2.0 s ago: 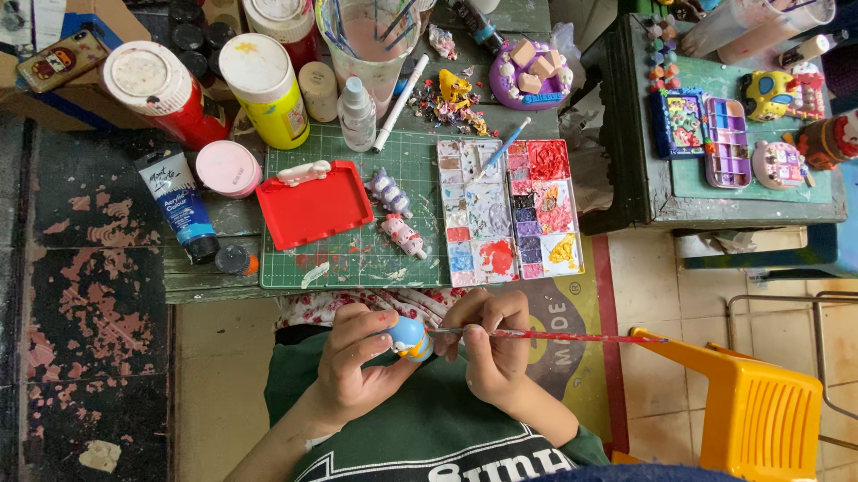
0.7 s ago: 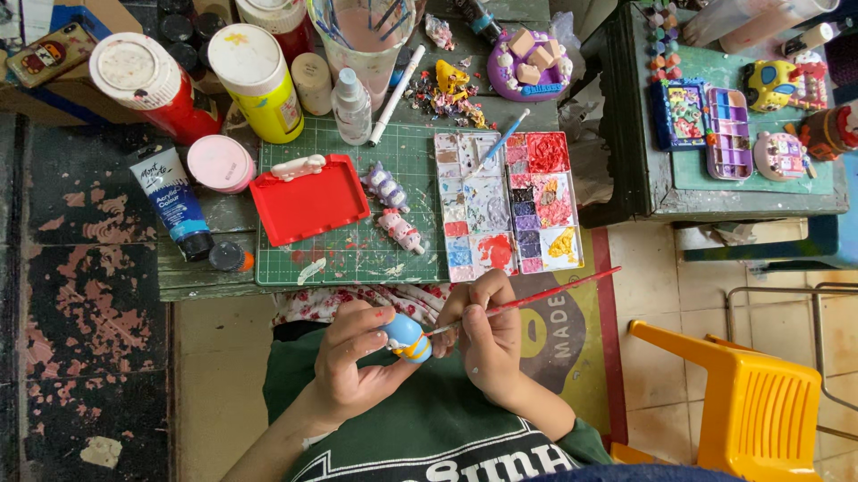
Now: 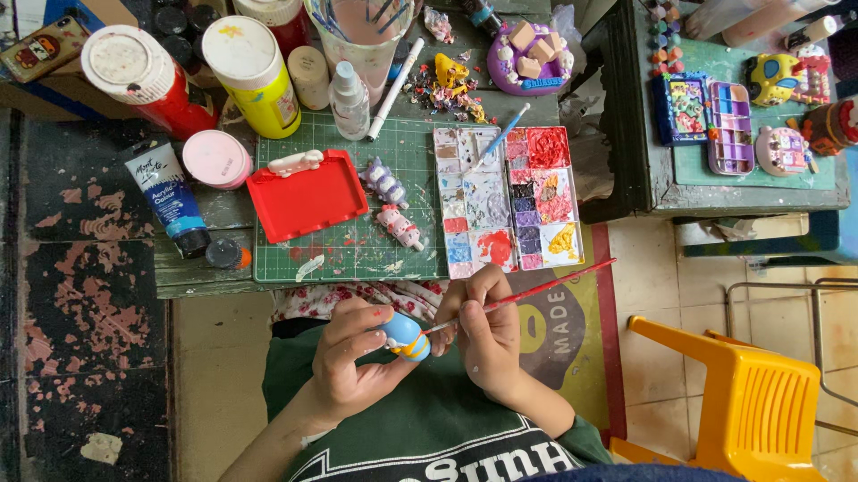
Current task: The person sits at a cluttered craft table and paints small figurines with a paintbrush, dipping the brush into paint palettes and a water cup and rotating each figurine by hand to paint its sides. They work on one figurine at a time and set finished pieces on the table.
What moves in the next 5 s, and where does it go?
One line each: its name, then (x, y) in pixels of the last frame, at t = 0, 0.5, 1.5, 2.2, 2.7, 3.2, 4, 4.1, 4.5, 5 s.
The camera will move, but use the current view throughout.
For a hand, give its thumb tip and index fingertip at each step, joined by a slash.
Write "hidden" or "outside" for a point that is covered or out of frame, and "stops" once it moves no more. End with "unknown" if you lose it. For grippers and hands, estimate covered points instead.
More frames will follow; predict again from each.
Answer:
red-handled paintbrush: (520, 296) (521, 297) (526, 294) (529, 317) (539, 354) (532, 366) (533, 370) stops
right hand: (472, 302)/(476, 306) (473, 302)/(475, 306) (481, 295)/(481, 297) (463, 321)/(473, 318) (463, 330)/(480, 326) (453, 340)/(472, 334) (451, 340)/(470, 337) (450, 342)/(469, 340) (452, 337)/(470, 334) (449, 344)/(468, 342)

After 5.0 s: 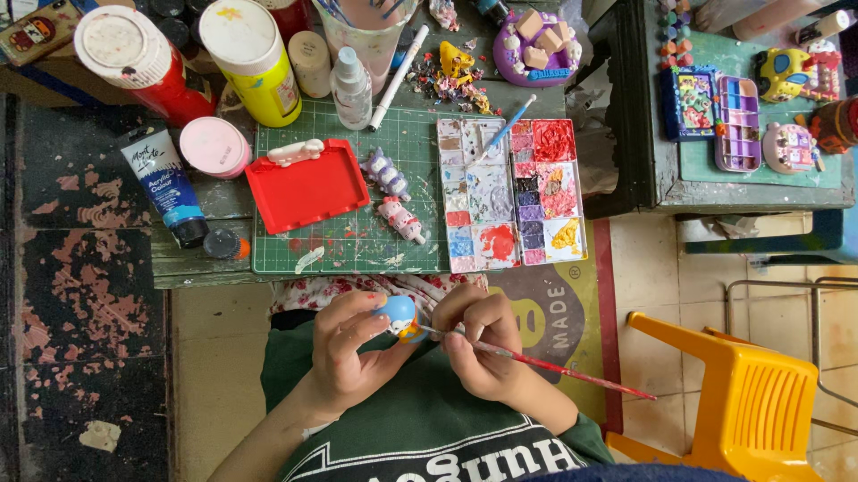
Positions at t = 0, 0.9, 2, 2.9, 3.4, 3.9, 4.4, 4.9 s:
small blue and orange figurine: (404, 319) (405, 318) (396, 306) (360, 291) (367, 289) (380, 288) (371, 288) (344, 295)
red-handled paintbrush: (538, 363) (537, 357) (573, 295) (596, 121) (595, 120) (644, 191) (599, 33) (600, 81)
left hand: (415, 333)/(378, 319) (416, 330)/(378, 318) (422, 332)/(362, 292) (387, 316)/(322, 276) (393, 316)/(325, 279) (408, 316)/(340, 277) (402, 312)/(331, 280) (382, 314)/(292, 293)
right hand: (450, 332)/(470, 330) (456, 327)/(473, 325) (508, 260)/(523, 260) (549, 122)/(555, 125) (554, 118)/(559, 122) (563, 158)/(563, 160) outside/(549, 5) outside

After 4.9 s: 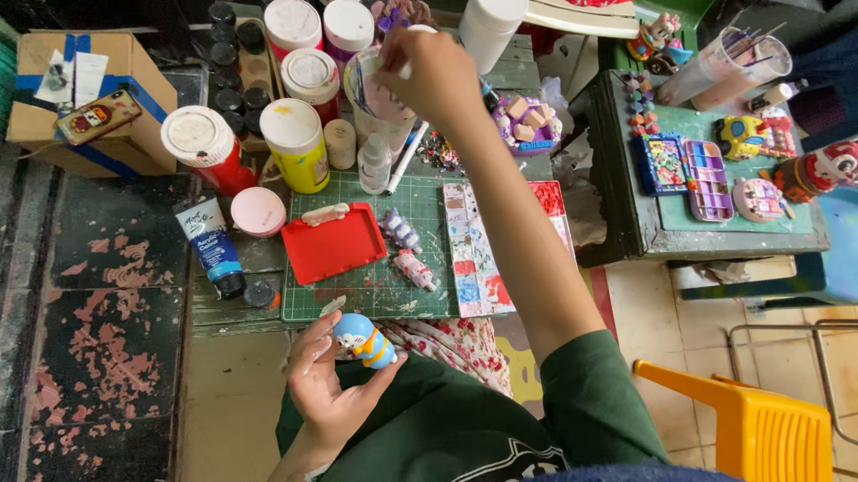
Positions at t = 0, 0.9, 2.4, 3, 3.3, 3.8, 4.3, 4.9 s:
small blue and orange figurine: (365, 340) (381, 343) (407, 350) (405, 352) stops
red-handled paintbrush: (580, 153) (586, 193) (526, 362) (532, 394) (530, 398) (527, 403) (527, 409) (526, 412)
left hand: (399, 359)/(321, 338) (408, 366)/(342, 335) (424, 362)/(391, 350) (423, 364)/(398, 353) stops
right hand: (382, 72)/(391, 56) (550, 191)/(561, 190) (452, 354)/(464, 348) (446, 366)/(467, 358) (446, 369)/(465, 362) (442, 373)/(461, 366) stops

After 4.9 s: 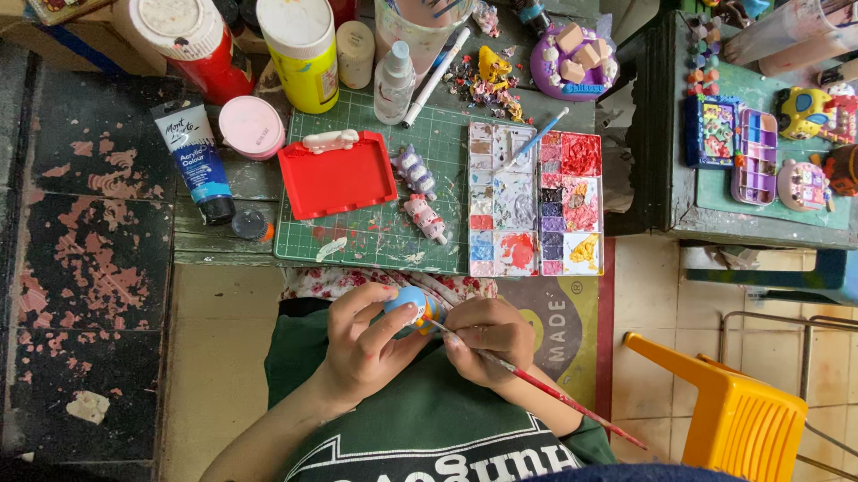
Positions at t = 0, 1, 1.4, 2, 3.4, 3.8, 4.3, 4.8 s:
red-handled paintbrush: (538, 383) (537, 385) (535, 390) (536, 388) (545, 348) (534, 346) (537, 351) (536, 367)
left hand: (429, 324)/(406, 310) (426, 326)/(407, 310) (424, 327)/(405, 311) (423, 326)/(403, 313) (428, 327)/(385, 311) (432, 329)/(365, 316) (431, 329)/(366, 308) (433, 331)/(372, 306)
right hand: (447, 332)/(470, 331) (448, 334)/(470, 332) (446, 337)/(471, 337) (447, 340)/(470, 336) (476, 325)/(489, 320) (462, 322)/(475, 319) (458, 322)/(471, 322) (450, 331)/(468, 328)

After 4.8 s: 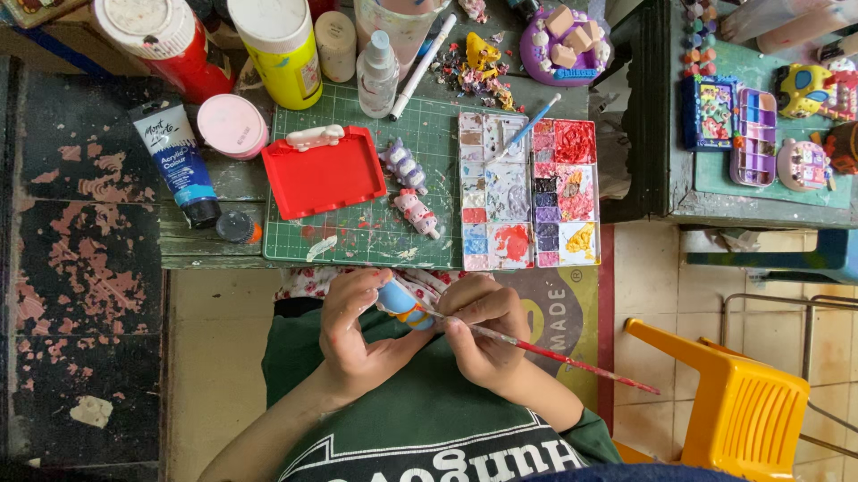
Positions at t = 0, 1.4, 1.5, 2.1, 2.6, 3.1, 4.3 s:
small blue and orange figurine: (404, 304) (405, 306) (405, 306) (401, 282) (403, 292) (403, 299) (406, 299)
red-handled paintbrush: (539, 351) (538, 347) (537, 348) (535, 304) (527, 320) stops
left hand: (434, 319)/(370, 295) (432, 316)/(374, 295) (432, 317)/(374, 295) (424, 300)/(368, 267) (428, 308)/(369, 279) (422, 313)/(369, 292) (427, 312)/(375, 295)
right hand: (450, 318)/(468, 314) (451, 315)/(468, 314) (448, 314)/(466, 314) (473, 280)/(481, 280) (455, 299)/(463, 294) stops

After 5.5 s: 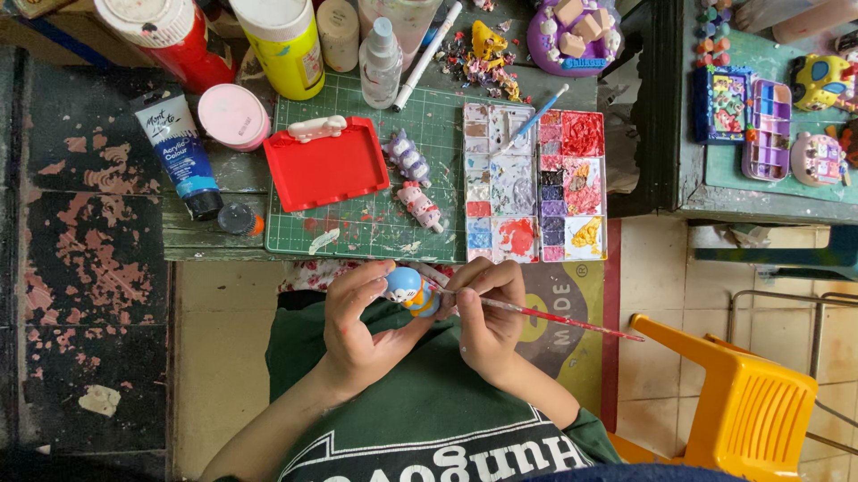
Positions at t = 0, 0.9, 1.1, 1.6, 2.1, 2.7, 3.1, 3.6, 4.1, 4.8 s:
red-handled paintbrush: (539, 313) (531, 332) (529, 339) (529, 347) (533, 347) (536, 343) (534, 342) (534, 340) (533, 341) (531, 350)
right hand: (466, 290)/(475, 287) (450, 306)/(467, 303) (447, 309)/(465, 306) (447, 311)/(462, 308) (450, 308)/(465, 306) (454, 304)/(469, 302) (453, 305)/(468, 302) (453, 303)/(468, 302) (451, 308)/(466, 306) (449, 316)/(465, 312)

